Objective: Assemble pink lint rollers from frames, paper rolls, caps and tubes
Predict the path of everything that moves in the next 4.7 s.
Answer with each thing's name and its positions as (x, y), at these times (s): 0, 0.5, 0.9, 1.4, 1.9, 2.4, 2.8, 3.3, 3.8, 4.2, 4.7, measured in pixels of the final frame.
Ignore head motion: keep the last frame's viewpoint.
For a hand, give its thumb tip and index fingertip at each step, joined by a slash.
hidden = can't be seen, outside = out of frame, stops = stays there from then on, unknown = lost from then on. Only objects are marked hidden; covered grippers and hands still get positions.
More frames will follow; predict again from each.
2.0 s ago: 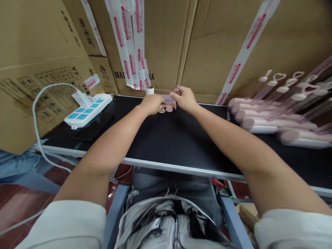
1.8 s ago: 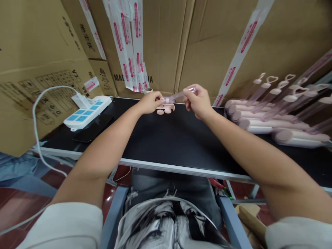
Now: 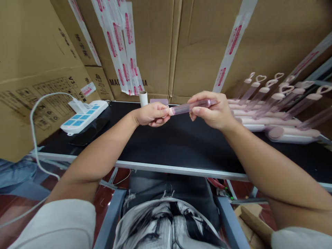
translucent purple handle tube: (191, 107) (189, 104) (188, 103) (187, 101) (193, 98) (190, 121) (189, 122) (190, 124) stops
pink heart-loop cap: (171, 111) (171, 108) (171, 108) (171, 104) (175, 105) (205, 131) stops
white paper roll: (144, 99) (144, 99) (144, 99) (144, 99) (144, 100) (144, 101) (156, 102) (156, 106) (159, 103) (185, 91) (187, 96)
round pink end cap: (156, 114) (156, 114) (156, 114) (156, 114) (156, 114) (156, 114) (156, 114) (155, 115) (166, 113) hidden hidden
left hand: (173, 112)/(164, 122) (178, 109)/(167, 119) (174, 110)/(166, 116) (180, 103)/(174, 106) (165, 97)/(163, 92) (144, 100)/(144, 93) (154, 100)/(155, 93) (155, 106)/(156, 102) (157, 102)/(155, 101) (169, 103)/(169, 102) (167, 118)/(164, 120)
right hand: (189, 110)/(188, 104) (190, 99)/(189, 101) (190, 93)/(190, 101) (191, 92)/(190, 98) (194, 85)/(195, 100) (182, 121)/(188, 120) (182, 121)/(187, 120) (182, 121)/(187, 120) (180, 116)/(184, 105) (187, 99)/(190, 88) (191, 97)/(195, 87)

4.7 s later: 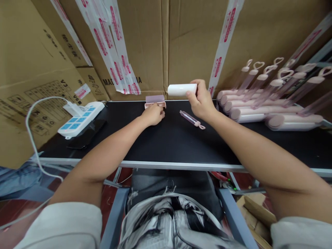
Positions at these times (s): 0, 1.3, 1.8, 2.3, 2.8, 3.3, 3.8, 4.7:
white paper roll: (182, 90) (179, 96) (176, 97) (167, 100) (153, 94) (145, 88) (157, 90) (161, 91)
round pink end cap: (161, 112) (164, 99) (161, 97) (160, 93) hidden hidden hidden hidden
pink roller frame: (155, 104) (155, 104) (155, 104) (155, 104) (155, 104) (154, 109) (168, 89) (173, 85)
left hand: (164, 115)/(162, 117) (169, 93)/(162, 93) (164, 87)/(160, 98) (162, 89)/(160, 94) (157, 90)/(153, 82) (149, 83)/(142, 76) (157, 80)/(151, 77) (161, 84)/(155, 76)
right hand: (186, 91)/(190, 80) (188, 87)/(184, 86) (182, 91)/(181, 91) (165, 111)/(169, 99) (168, 108)/(164, 93) (164, 118)/(162, 114) (170, 108)/(169, 105) (168, 111)/(168, 105)

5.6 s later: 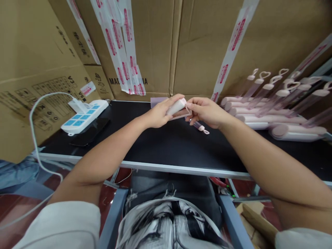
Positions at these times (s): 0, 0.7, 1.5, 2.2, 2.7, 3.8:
translucent purple handle tube: (196, 124) (196, 124) (196, 124) (186, 109) (183, 112) (182, 116)
white paper roll: (176, 107) (175, 112) (176, 111) (161, 97) (163, 98) (167, 103)
pink roller frame: (181, 115) (179, 119) (176, 116) (167, 100) (170, 103) (174, 107)
left hand: (170, 118)/(183, 97) (166, 119)/(183, 106) (166, 120)/(183, 102) (170, 100)/(166, 93) (173, 100)/(169, 96) (175, 109)/(171, 96)
right hand: (181, 104)/(186, 108) (174, 108)/(187, 114) (174, 115)/(186, 108) (182, 114)/(180, 111) (179, 115)/(174, 112) (177, 113)/(179, 121)

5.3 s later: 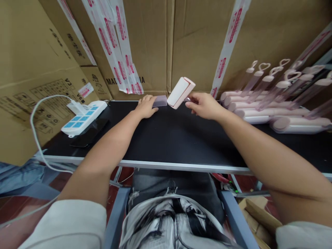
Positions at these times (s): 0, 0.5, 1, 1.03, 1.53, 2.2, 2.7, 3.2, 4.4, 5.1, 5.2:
translucent purple handle tube: (190, 101) (187, 104) (185, 106) (185, 106) (186, 107) (228, 82) (286, 104) hidden (284, 106) stops
pink heart-loop cap: hidden hidden hidden hidden hidden (256, 55) (309, 85) hidden (307, 87) stops
white paper roll: (178, 92) (173, 99) (172, 99) (172, 99) (172, 99) (197, 115) (265, 127) hidden (267, 129) stops
round pink end cap: hidden hidden hidden hidden hidden (195, 117) (248, 125) hidden (247, 124) stops
pink roller frame: (185, 94) (180, 101) (178, 102) (178, 102) (178, 101) (206, 106) (265, 120) hidden (268, 121) stops
translucent purple roller cover: (160, 101) (156, 89) (165, 95) (166, 95) (170, 97) (193, 119) (262, 130) hidden (265, 131) stops
left hand: (158, 108)/(156, 97) (156, 93)/(156, 91) (168, 101)/(167, 94) (169, 102)/(167, 94) (172, 101)/(171, 101) (171, 95)/(181, 109) (179, 114)/(178, 116) (172, 111)/(171, 110) (146, 91)/(147, 95) (147, 93)/(148, 97) (150, 96)/(150, 96)
right hand: (186, 105)/(187, 105) (183, 109)/(185, 112) (181, 109)/(184, 113) (181, 109)/(184, 113) (188, 116)/(183, 105) (230, 67)/(248, 52) (292, 96)/(305, 78) unknown

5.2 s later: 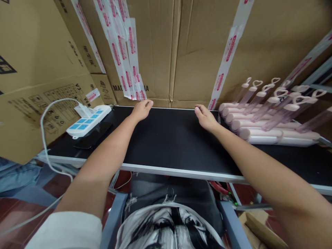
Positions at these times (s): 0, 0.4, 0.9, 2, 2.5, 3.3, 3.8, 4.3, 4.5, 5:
left hand: (153, 103)/(153, 103) (166, 119)/(160, 109) (165, 110)/(159, 103) (161, 106)/(160, 108) (104, 131)/(107, 123) (86, 135)/(92, 127) (94, 133)/(100, 127) (87, 133)/(94, 126) (89, 134)/(96, 126) (84, 136)/(90, 129)
right hand: (193, 108)/(192, 106) (180, 120)/(187, 109) (181, 115)/(186, 101) (177, 116)/(178, 116) (174, 131)/(180, 132) stops

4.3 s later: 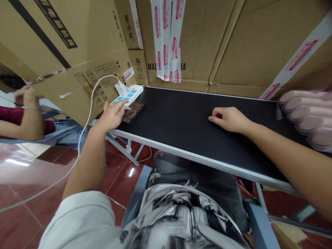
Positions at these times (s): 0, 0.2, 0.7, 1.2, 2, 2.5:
left hand: (124, 108)/(128, 102) (126, 109)/(130, 103) (122, 111)/(126, 105) (123, 112)/(127, 105) (128, 98)/(131, 90) (126, 113)/(123, 99)

